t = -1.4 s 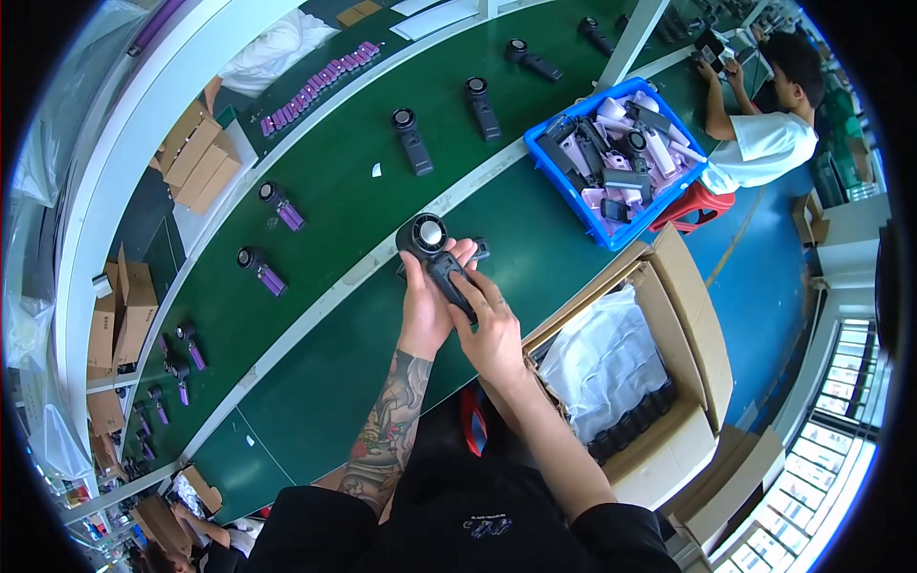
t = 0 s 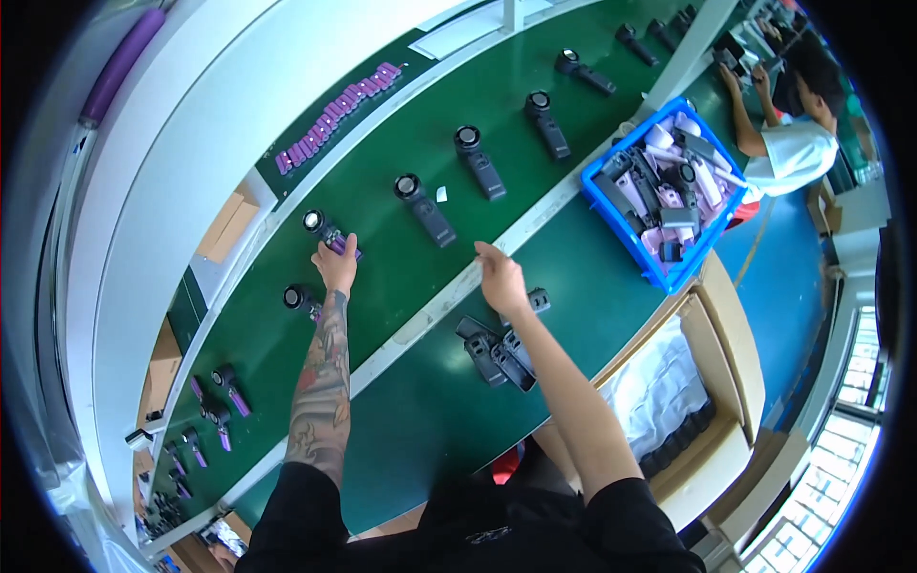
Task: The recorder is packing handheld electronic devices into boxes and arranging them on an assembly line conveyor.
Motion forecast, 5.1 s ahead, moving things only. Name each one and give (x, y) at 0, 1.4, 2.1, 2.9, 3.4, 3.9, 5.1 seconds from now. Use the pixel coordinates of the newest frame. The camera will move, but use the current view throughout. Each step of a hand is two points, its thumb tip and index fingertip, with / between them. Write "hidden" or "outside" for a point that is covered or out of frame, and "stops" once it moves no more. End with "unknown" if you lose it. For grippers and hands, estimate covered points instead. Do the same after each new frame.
black handheld fan: (330, 233) (477, 400) (491, 372) (450, 275) (459, 272) (440, 213) (445, 227)
black handheld fan: (302, 302) (302, 302) (302, 302) (302, 302) (360, 272) (399, 374) (473, 457)
left hand: (348, 235)/(329, 239) (458, 373)/(477, 350) (510, 368)/(501, 332) (364, 275)/(343, 279) (382, 278)/(372, 275) (405, 359)/(413, 354) (473, 409)/(485, 375)
right hand: (478, 266)/(477, 253) (524, 396)/(519, 360) (514, 387)/(511, 347) (457, 288)/(453, 293) (463, 286)/(460, 288) (460, 251)/(459, 246) (508, 423)/(506, 393)

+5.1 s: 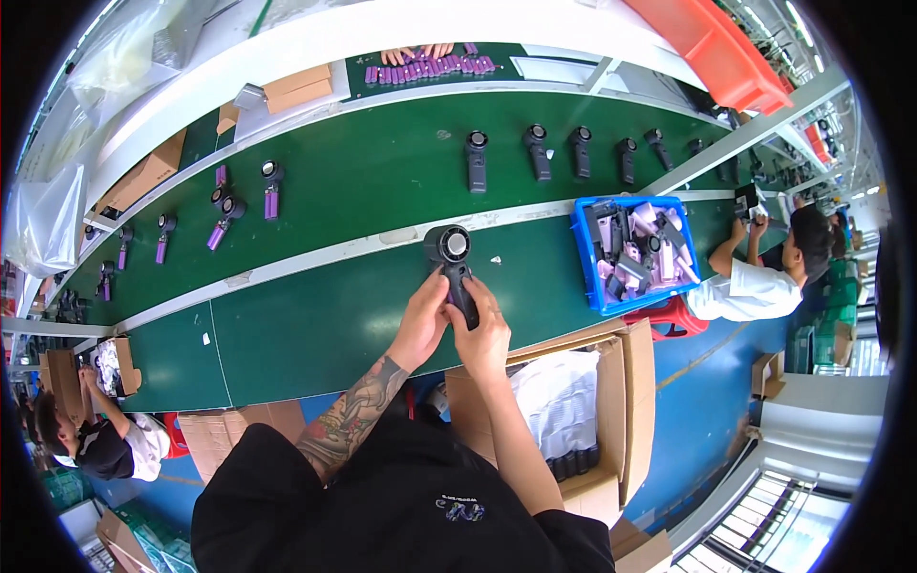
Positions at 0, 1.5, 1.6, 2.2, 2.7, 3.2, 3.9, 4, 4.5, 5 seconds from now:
black handheld fan: (454, 272) (424, 164) stops
black handheld fan: (271, 189) (271, 189) (297, 178) (287, 222) (319, 305) (362, 324) (376, 317) (378, 313) (383, 285) (393, 233)
black plastic handle cover: hidden hidden hidden (461, 257) (472, 271) (416, 326) (419, 322) (419, 320) hidden hidden
left hand: (442, 280)/(459, 266) (307, 217)/(285, 208) (318, 205)/(300, 196) (338, 250)/(339, 235) (347, 285)/(363, 283) (382, 306)/(399, 292) (418, 326)/(416, 292) (420, 327)/(416, 289) (428, 325)/(416, 277) (330, 352)/(331, 355)
right hand: (459, 308)/(471, 278) (443, 237)/(449, 221) (459, 256)/(469, 242) (470, 248)/(461, 234) (473, 290)/(467, 271) (416, 343)/(420, 310) (414, 344)/(418, 321) (420, 338)/(424, 316) (416, 299)/(404, 308) (408, 241)/(407, 254)

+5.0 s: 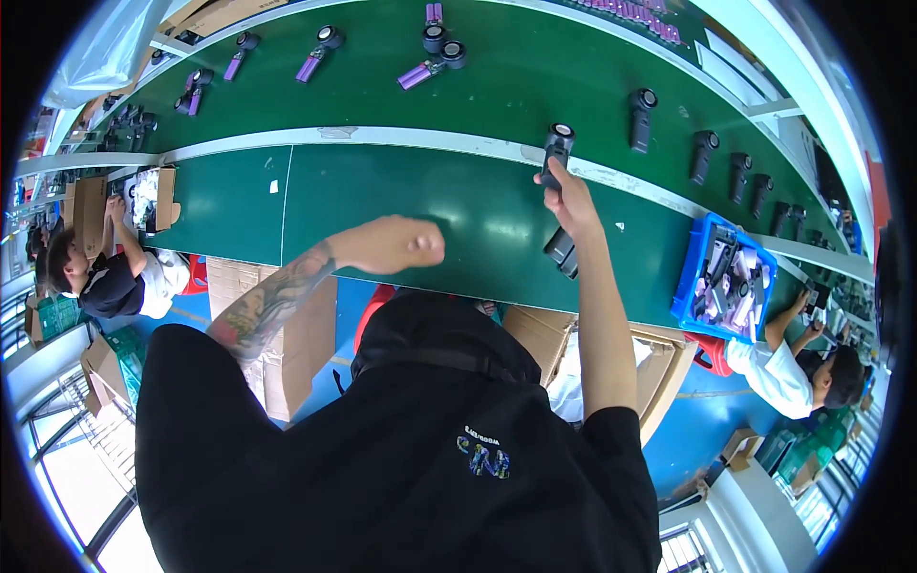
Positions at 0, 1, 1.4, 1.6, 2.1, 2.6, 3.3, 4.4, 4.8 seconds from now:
black handheld fan: (556, 158) (626, 131) stops
black handheld fan: (433, 64) (433, 64) (507, 63) (497, 69) (611, 185) (586, 252) (536, 226) (630, 119) (630, 119)
black handheld fan: (434, 27) (434, 27) (434, 27) (434, 27) (434, 27) (434, 27) (434, 27) (513, 69) (526, 78)
black plastic handle cover: hidden (586, 252) (592, 252) (600, 268) (578, 233) (553, 241) hidden hidden hidden
left hand: (436, 256)/(431, 257) (537, 215)/(531, 214) (478, 87)/(465, 62) (475, 90)/(457, 74) (547, 174)/(555, 177) (542, 210)/(560, 200) (531, 245)/(537, 212) (504, 66)/(500, 44) (517, 108)/(523, 84)
right hand: (550, 166)/(541, 177) (472, 213)/(482, 170) (585, 256)/(607, 242) (593, 271)/(617, 266) (576, 238)/(582, 221) (537, 252)/(561, 228) (519, 263)/(540, 231) (556, 203)/(588, 195) (548, 247)/(570, 231)

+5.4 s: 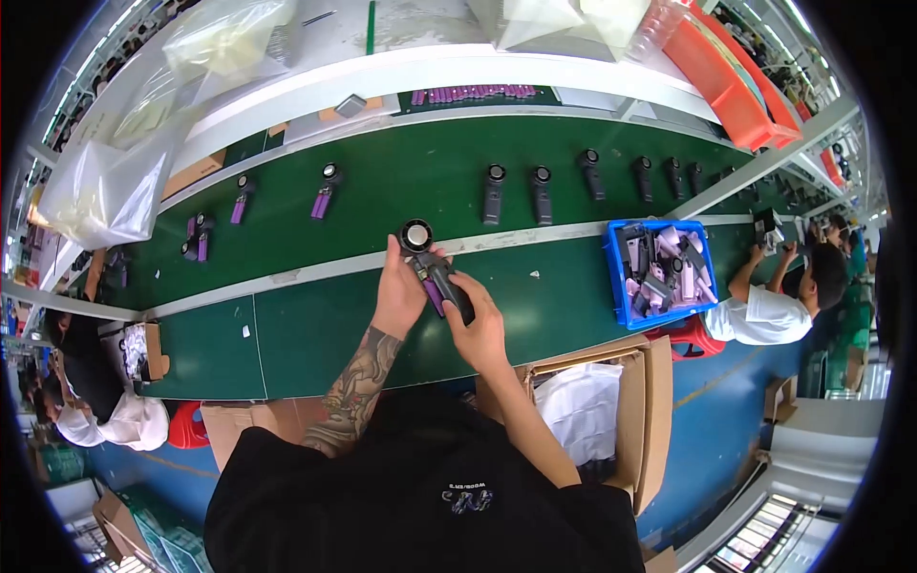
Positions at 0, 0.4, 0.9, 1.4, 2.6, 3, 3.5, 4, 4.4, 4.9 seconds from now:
black handheld fan: (427, 268) (433, 279) (445, 276) (438, 249) (499, 188) stops
black plastic handle cover: (453, 294) (439, 318) hidden hidden hidden hidden hidden hidden hidden hidden
left hand: (391, 236)/(426, 235) (439, 277)/(440, 251) (464, 304)/(452, 272) (422, 335)/(427, 332) (477, 448)/(489, 446) (494, 476)/(501, 478) (506, 484)/(507, 485) (533, 485)/(538, 473) (527, 485)/(538, 471) (525, 485)/(537, 474)
right hand: (450, 305)/(455, 277) (445, 315)/(449, 289) (449, 312)/(457, 296) (445, 258)/(443, 271) (551, 445)/(546, 437) (552, 488)/(548, 481) (544, 486)/(550, 478) (599, 468)/(608, 458) (588, 478)/(594, 471) (586, 479)/(594, 472)

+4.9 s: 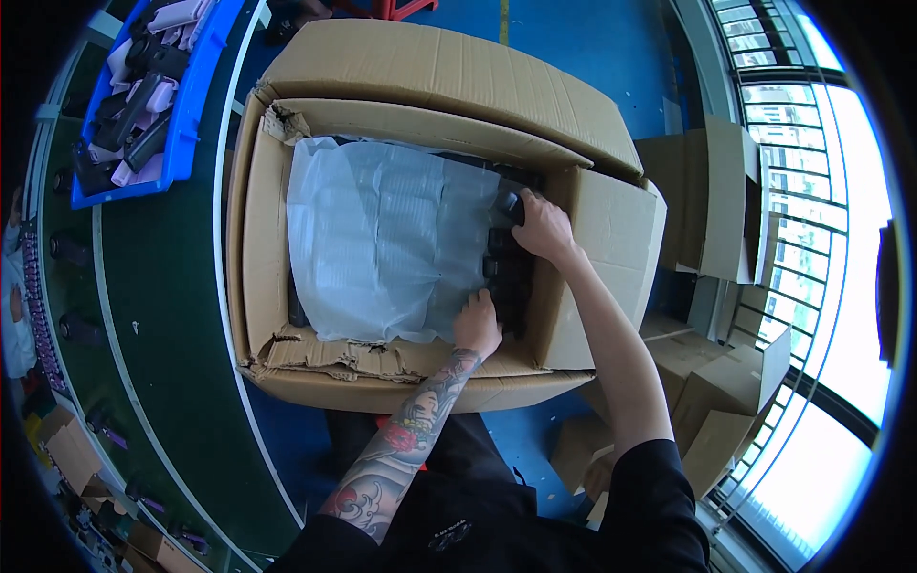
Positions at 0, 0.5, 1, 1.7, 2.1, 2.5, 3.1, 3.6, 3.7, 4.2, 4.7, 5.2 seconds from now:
bunch of black plastic covers: hidden hidden hidden (494, 272) (491, 313) (255, 362) (154, 356) (149, 363) stops
bunch of black plastic covers: (509, 215) (507, 239) (501, 255) (509, 258) (508, 242) (491, 251) (509, 249) (486, 261) (485, 261) (491, 257) (337, 249) (154, 270)
black plastic handle cover: hidden hidden hidden hidden hidden hidden hidden hidden hidden hidden (260, 337) (137, 316)
white foam sheet: (393, 238) (393, 238) (393, 238) (393, 238) (393, 238) (393, 238) (393, 238) (393, 238) (393, 238) (393, 238) (379, 251) (303, 222)
left hand: (494, 322)/(484, 300) (509, 306)/(495, 284) (504, 293)/(484, 268) (511, 284)/(500, 264) (486, 299)/(480, 287) (232, 363)/(228, 342) (142, 366)/(136, 358) (479, 331)/(484, 322) (486, 320)/(489, 313) (500, 324)/(503, 315) (281, 347)/(274, 329) (168, 313)/(150, 297)
right hand: (530, 227)/(525, 205) (524, 242)/(520, 218) (521, 256)/(515, 231) (520, 274)/(517, 244) (525, 253)/(524, 229) (497, 264)/(506, 243) (510, 259)/(527, 236) (495, 273)/(504, 247) (498, 273)/(508, 249) (505, 275)/(518, 252) (353, 263)/(364, 229) (161, 277)/(186, 213)

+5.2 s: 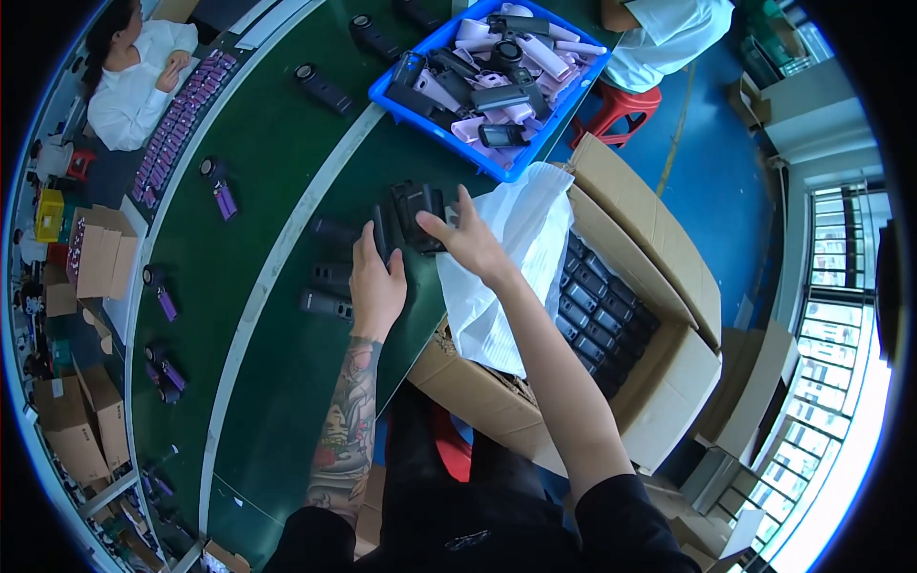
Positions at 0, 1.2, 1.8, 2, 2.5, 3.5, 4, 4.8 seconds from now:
black handheld fan: (218, 188) (218, 188) (218, 188) (218, 188) (218, 188) (265, 230) (254, 235) (261, 238)
black plastic handle cover: hidden hidden hidden hidden (418, 180) (331, 223) (292, 253) hidden
white foam sheet: (504, 265) outside hidden hidden hidden hidden hidden hidden
left hand: (395, 255)/(382, 230) (387, 306)/(390, 286) (409, 371)/(410, 352) (356, 380)/(348, 360) (264, 196)/(241, 193) (271, 230)/(290, 218) (274, 247)/(281, 225) (245, 250)/(245, 247)
right hand: (424, 227)/(460, 199) outside (731, 563)/(724, 565) (756, 512)/(759, 504) (436, 192)/(447, 180) (339, 236)/(334, 207) (303, 277)/(289, 240) (286, 263)/(290, 264)

